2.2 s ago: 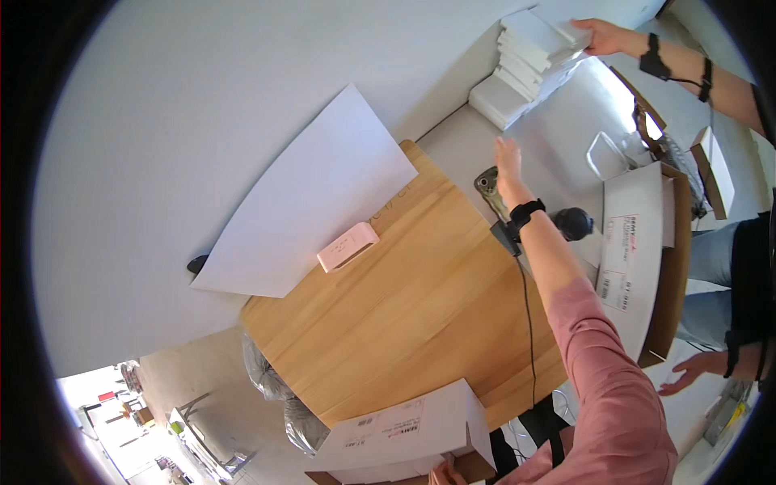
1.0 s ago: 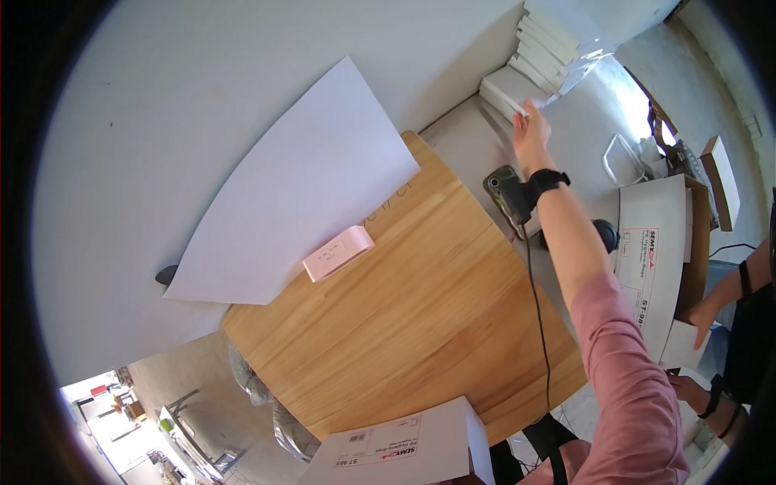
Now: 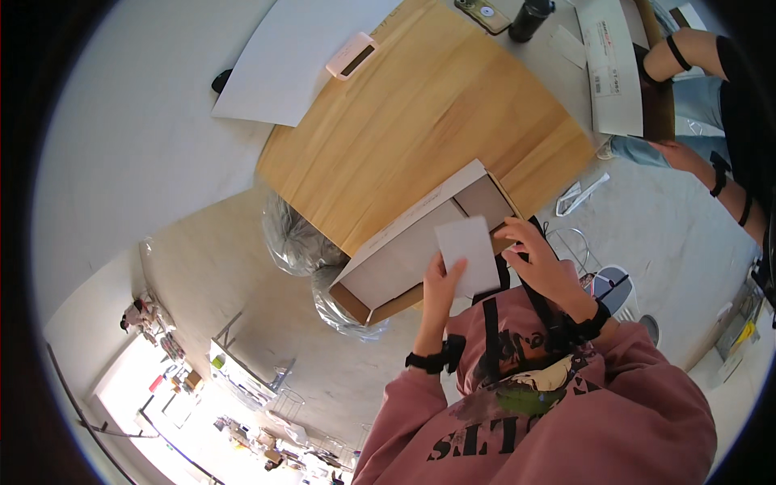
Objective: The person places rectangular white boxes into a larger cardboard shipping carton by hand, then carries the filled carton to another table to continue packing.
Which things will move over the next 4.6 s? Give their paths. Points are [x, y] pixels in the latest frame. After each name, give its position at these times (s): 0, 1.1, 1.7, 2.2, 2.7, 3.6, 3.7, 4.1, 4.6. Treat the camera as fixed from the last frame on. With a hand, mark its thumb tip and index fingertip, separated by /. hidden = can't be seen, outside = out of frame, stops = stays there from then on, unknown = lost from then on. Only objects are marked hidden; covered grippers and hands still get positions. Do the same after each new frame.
long white cardboard shipping carton: [418, 246] [428, 249] [435, 253] [441, 245] [424, 242] [429, 244] [429, 245] [430, 247] [409, 244]
small flat white box: [467, 255] [442, 219] [443, 224] [449, 222] [449, 232] hidden hidden hidden hidden
small flat white box: hidden hidden hidden hidden outside outside outside outside [435, 213]
left hand: [467, 259]/[462, 247] [472, 211]/[461, 224] [466, 234]/[456, 219] [469, 235]/[466, 210] [468, 241]/[460, 220] [465, 281]/[449, 273] [465, 282]/[449, 273] [467, 274]/[451, 263] [445, 256]/[444, 245]
right hand: [509, 256]/[505, 240] [539, 253]/[543, 229] [529, 256]/[530, 235] [529, 256]/[527, 236] [500, 8]/[486, 2] outside outside outside [475, 186]/[478, 181]

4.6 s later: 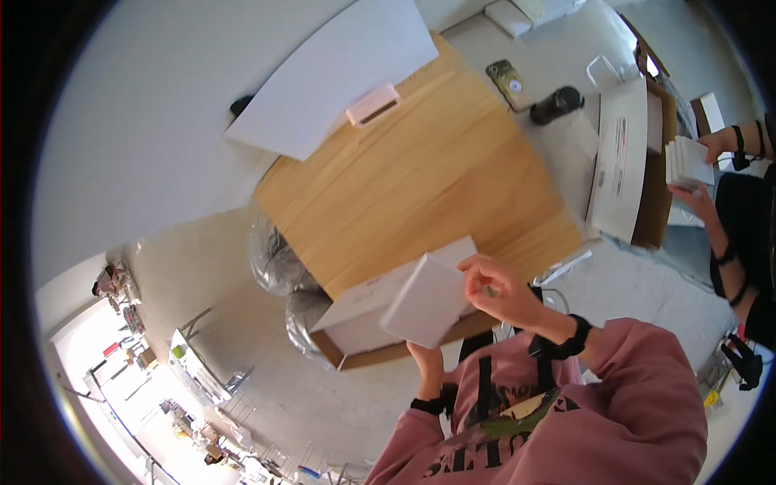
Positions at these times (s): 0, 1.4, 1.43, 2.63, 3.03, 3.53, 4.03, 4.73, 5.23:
long white cardboard shipping carton: [394, 309] [409, 315] [411, 314] [404, 313] [404, 310] [403, 312] [426, 303] [452, 309] [454, 305]
small flat white box: [427, 299] [468, 303] [469, 301] [515, 334] stops
left hand: [425, 327]/[425, 315] [454, 296]/[441, 287] [454, 294]/[440, 286] [401, 327]/[388, 312] [416, 322]/[402, 303] [338, 343]/[317, 339] [351, 342]/[349, 340] [400, 348]/[391, 329] [428, 330]/[393, 313]
right hand: [469, 289]/[473, 286] [494, 343]/[500, 321] [496, 342]/[502, 321] [463, 325]/[453, 311] [441, 306]/[418, 292] [512, 288]/[527, 269] [524, 275]/[531, 276] [463, 318]/[439, 308] [461, 323]/[442, 312]

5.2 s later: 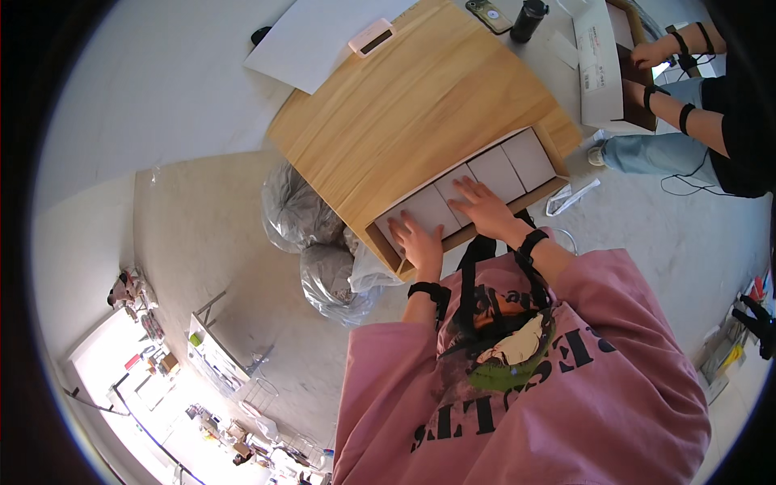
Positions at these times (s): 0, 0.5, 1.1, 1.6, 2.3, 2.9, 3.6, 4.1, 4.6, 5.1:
long white cardboard shipping carton: [464, 196] [467, 197] [463, 198] [464, 199] [466, 193] [462, 191] [433, 203] [445, 208] stops
left hand: [442, 229]/[404, 212] [438, 230]/[401, 213] [421, 229]/[394, 211] unknown
right hand: [474, 212]/[454, 202] [499, 196]/[479, 178] [525, 173]/[507, 145] [518, 164]/[501, 140] [556, 166]/[561, 165] [550, 167]/[551, 167] [517, 178]/[519, 180] [506, 197]/[507, 197] stops

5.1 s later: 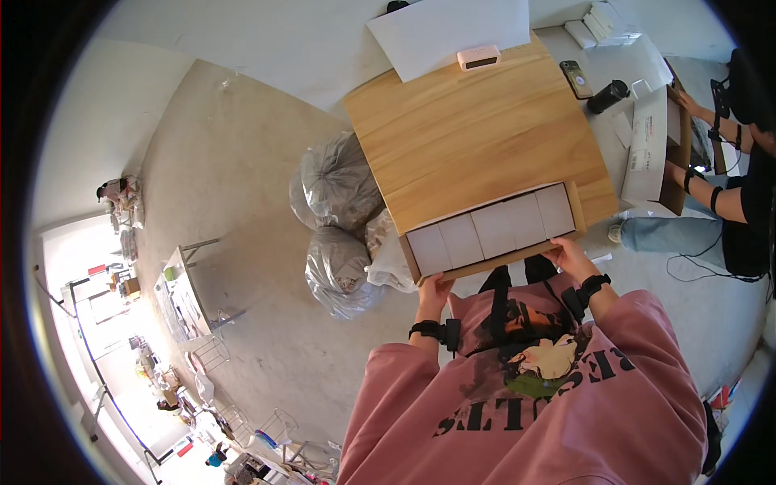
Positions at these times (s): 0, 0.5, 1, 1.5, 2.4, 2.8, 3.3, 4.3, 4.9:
long white cardboard shipping carton: [491, 232] [492, 231] [498, 241] [496, 238] [497, 242] [498, 240] [501, 236] [497, 241] [473, 296]
left hand: [441, 274]/[438, 268] [416, 259]/[409, 269] [420, 268]/[410, 278] [413, 262]/[407, 266] [494, 253]/[492, 237] [511, 257]/[505, 242] [427, 261]/[415, 255] [426, 270]/[417, 275] [426, 349]/[428, 355]
right hand: [553, 239]/[550, 234] [572, 218]/[581, 217] [582, 226]/[588, 228] [577, 231]/[581, 237] [569, 237]/[568, 243] [563, 242]/[562, 245] [564, 241]/[563, 241] [576, 233]/[583, 239] [533, 241]/[549, 236]

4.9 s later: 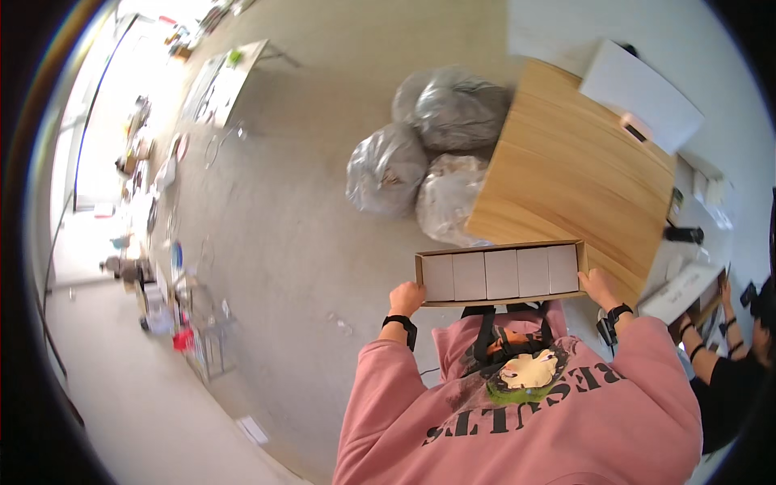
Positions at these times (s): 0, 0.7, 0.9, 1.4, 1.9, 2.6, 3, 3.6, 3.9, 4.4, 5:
long white cardboard shipping carton: [501, 274] [372, 268] [330, 254] [278, 216] [250, 159] [241, 78] [239, 59] [237, 66] [242, 68] [230, 62] [228, 62]
left hand: [421, 287]/[414, 294] [340, 317]/[343, 323] [309, 308]/[314, 314] [264, 270]/[270, 275] [233, 200]/[238, 203] [221, 100]/[223, 104] [222, 75]/[223, 79] [220, 76]/[219, 79] [222, 66]/[219, 66] [223, 76]/[230, 78] [231, 75]/[240, 78]
right hand: [578, 271]/[588, 279] [423, 219]/[439, 218] [368, 201]/[384, 198] [303, 165]/[313, 162] [280, 121]/[292, 119] [273, 61]/[281, 61] [265, 51]/[271, 52] [254, 60]/[258, 63] [255, 55]/[262, 51] [234, 48]/[239, 50] [238, 48]/[243, 52]

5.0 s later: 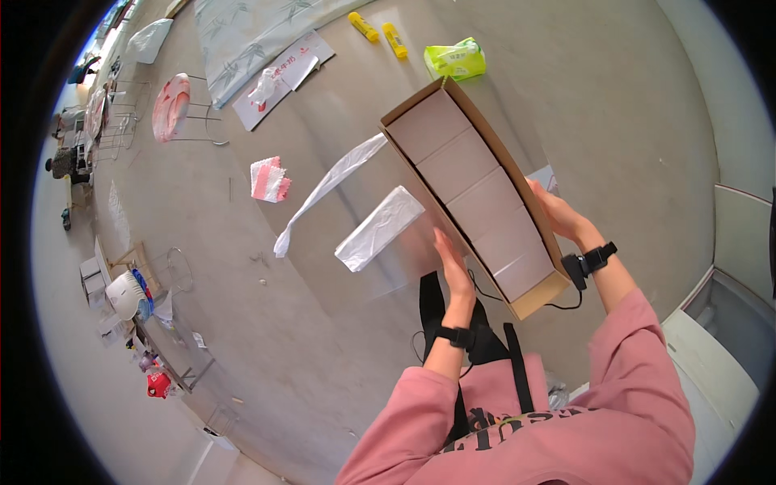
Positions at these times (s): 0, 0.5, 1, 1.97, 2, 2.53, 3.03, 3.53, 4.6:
left hand: [438, 244]/[438, 228] [444, 279]/[443, 267] [388, 419]/[394, 414] [293, 390]/[298, 387] [291, 387]/[296, 384] [232, 376]/[236, 373] [133, 265]/[137, 265] [112, 254]/[115, 252] [98, 248]/[100, 245]
right hand: [536, 182]/[517, 178] [549, 208]/[544, 192] [490, 197]/[472, 185] [268, 357]/[272, 355] [262, 354]/[266, 352] [172, 292]/[177, 292] [147, 271]/[150, 263] [104, 162]/[106, 161] [86, 157]/[87, 157]

